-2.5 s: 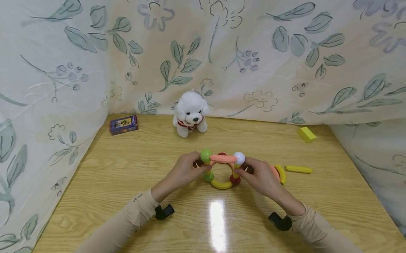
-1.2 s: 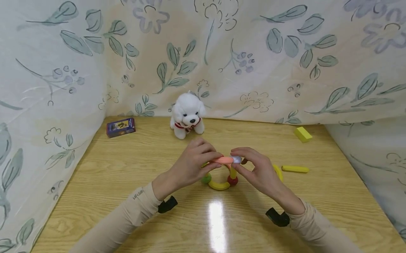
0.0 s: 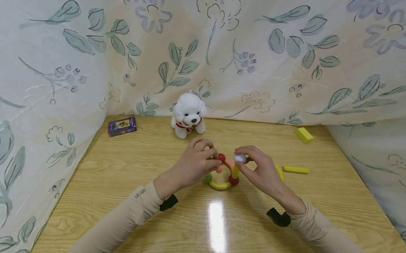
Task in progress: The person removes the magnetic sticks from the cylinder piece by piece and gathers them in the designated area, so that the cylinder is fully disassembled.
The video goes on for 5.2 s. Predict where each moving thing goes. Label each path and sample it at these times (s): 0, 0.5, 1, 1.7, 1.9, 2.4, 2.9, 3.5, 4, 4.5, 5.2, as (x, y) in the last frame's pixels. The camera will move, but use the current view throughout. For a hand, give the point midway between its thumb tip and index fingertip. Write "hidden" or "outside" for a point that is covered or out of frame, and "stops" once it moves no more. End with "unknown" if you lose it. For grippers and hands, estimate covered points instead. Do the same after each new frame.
white magnetic ball: (240, 158) (240, 159) (239, 157) (233, 156) (232, 156) (232, 155) (247, 142) (254, 144) (253, 144) (242, 146) (242, 146)
left hand: (221, 167) (222, 165) (194, 154) (207, 169) stops
right hand: (238, 159) (238, 159) (238, 159) (236, 158) (237, 159) (237, 158) (252, 141) (260, 144) (260, 141) (246, 157) (233, 176)

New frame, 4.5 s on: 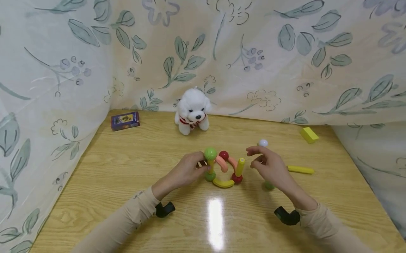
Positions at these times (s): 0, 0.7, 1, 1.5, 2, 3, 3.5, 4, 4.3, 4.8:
yellow straight magnetic stick: (240, 167) (240, 167) (240, 167) (241, 165) (252, 162) (292, 171) (292, 172) (299, 173) stops
yellow straight magnetic stick: (301, 169) (301, 169) (301, 169) (301, 169) (301, 169) (301, 169) (290, 163) (301, 166) stops
right hand: (251, 156) (237, 174) (237, 174) (238, 173) (250, 168) (303, 170) (299, 170) (242, 182) (237, 186) (241, 184)

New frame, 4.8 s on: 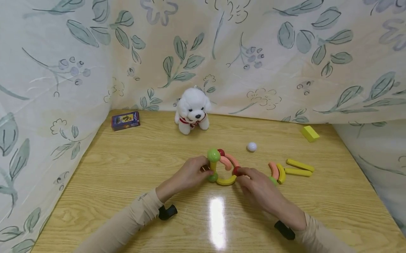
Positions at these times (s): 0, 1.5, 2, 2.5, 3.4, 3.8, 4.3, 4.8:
pink curved magnetic stick: (226, 162) (230, 161) (234, 154) (229, 150) (230, 152) (229, 152) (224, 152) (198, 146)
yellow straight magnetic stick: (213, 167) (219, 175) (228, 172) (237, 163) stops
green magnetic ball: (214, 155) (220, 163) (231, 161) (242, 154) stops
green magnetic ball: (213, 177) (217, 184) (228, 179) (232, 170) stops
red magnetic ball: (221, 153) (211, 156) (206, 164) (218, 189) (221, 190) stops
red magnetic ball: (237, 171) (236, 162) (227, 153) (209, 163) hidden hidden hidden (207, 166)
yellow curved magnetic stick: (226, 181) (233, 175) (235, 170) (222, 160) stops
pink curved magnetic stick: (232, 160) (223, 154) (214, 154) (206, 170) (208, 183) stops
pink curved magnetic stick: hidden (208, 173) (213, 176) (231, 184) (234, 182) stops
left hand: (214, 173) (211, 161) (209, 166) (218, 189) (232, 154) (231, 156) (227, 157) (201, 150)
right hand: (241, 184) (221, 202) (231, 192) (239, 179) (241, 155) (239, 155) stops

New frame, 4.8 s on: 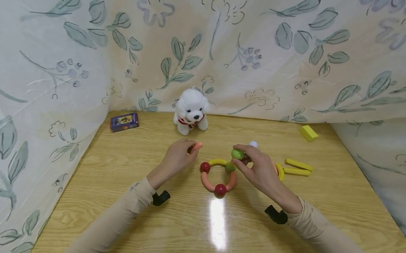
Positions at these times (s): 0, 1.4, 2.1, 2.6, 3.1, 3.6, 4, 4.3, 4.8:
pink curved magnetic stick: (197, 147) (151, 158) stops
left hand: (200, 150) (181, 155) (220, 189) stops

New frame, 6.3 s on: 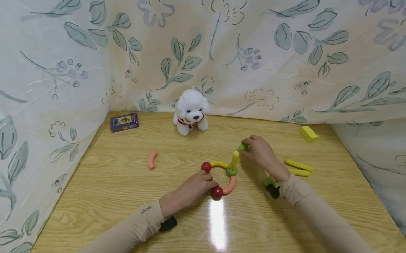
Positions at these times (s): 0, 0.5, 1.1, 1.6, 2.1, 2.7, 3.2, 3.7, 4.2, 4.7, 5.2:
yellow straight magnetic stick: (235, 160) (235, 160) (235, 160) (235, 159) (236, 160) (235, 158) (263, 149) (292, 147) (291, 154) (293, 155) (296, 156)
green magnetic ball: (244, 148) (241, 148) (233, 151) stops
left hand: (217, 191) (216, 190) (211, 179) (210, 175) stops
right hand: (245, 148) (243, 147) (240, 161) (232, 167) (233, 167) (234, 167) (263, 155) (302, 151) (301, 154) (283, 152) (224, 189)

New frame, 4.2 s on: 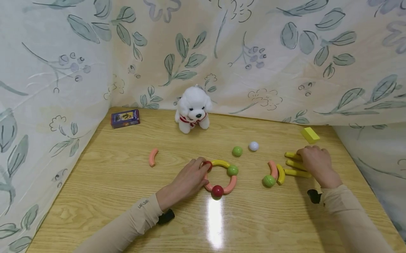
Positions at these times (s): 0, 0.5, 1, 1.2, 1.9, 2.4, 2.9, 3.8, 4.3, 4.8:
green magnetic ball: (233, 171) (233, 171) (233, 171) (233, 171) (224, 163) stops
red magnetic ball: (218, 191) (218, 191) (218, 191) (218, 191) (227, 189) (228, 188) (226, 189) hidden hidden hidden
yellow curved magnetic stick: (221, 163) (221, 163) (221, 163) (221, 163) (211, 164) stops
pink curved magnetic stick: (209, 186) (209, 186) (209, 186) (209, 186) (217, 192) (220, 192) (219, 193) (217, 192) (216, 191) (214, 190)
pink curved magnetic stick: (232, 185) (232, 185) (227, 189) (227, 188) (230, 172) (229, 168) stops
left hand: (211, 174) (211, 174) (211, 174) (212, 176) (217, 193) (219, 194) (220, 193) (218, 193) (218, 191) (210, 179)
right hand: (303, 155) (285, 153) (226, 189) (224, 190) (235, 183) (229, 185) (226, 192) (230, 190) (230, 189) (233, 187)

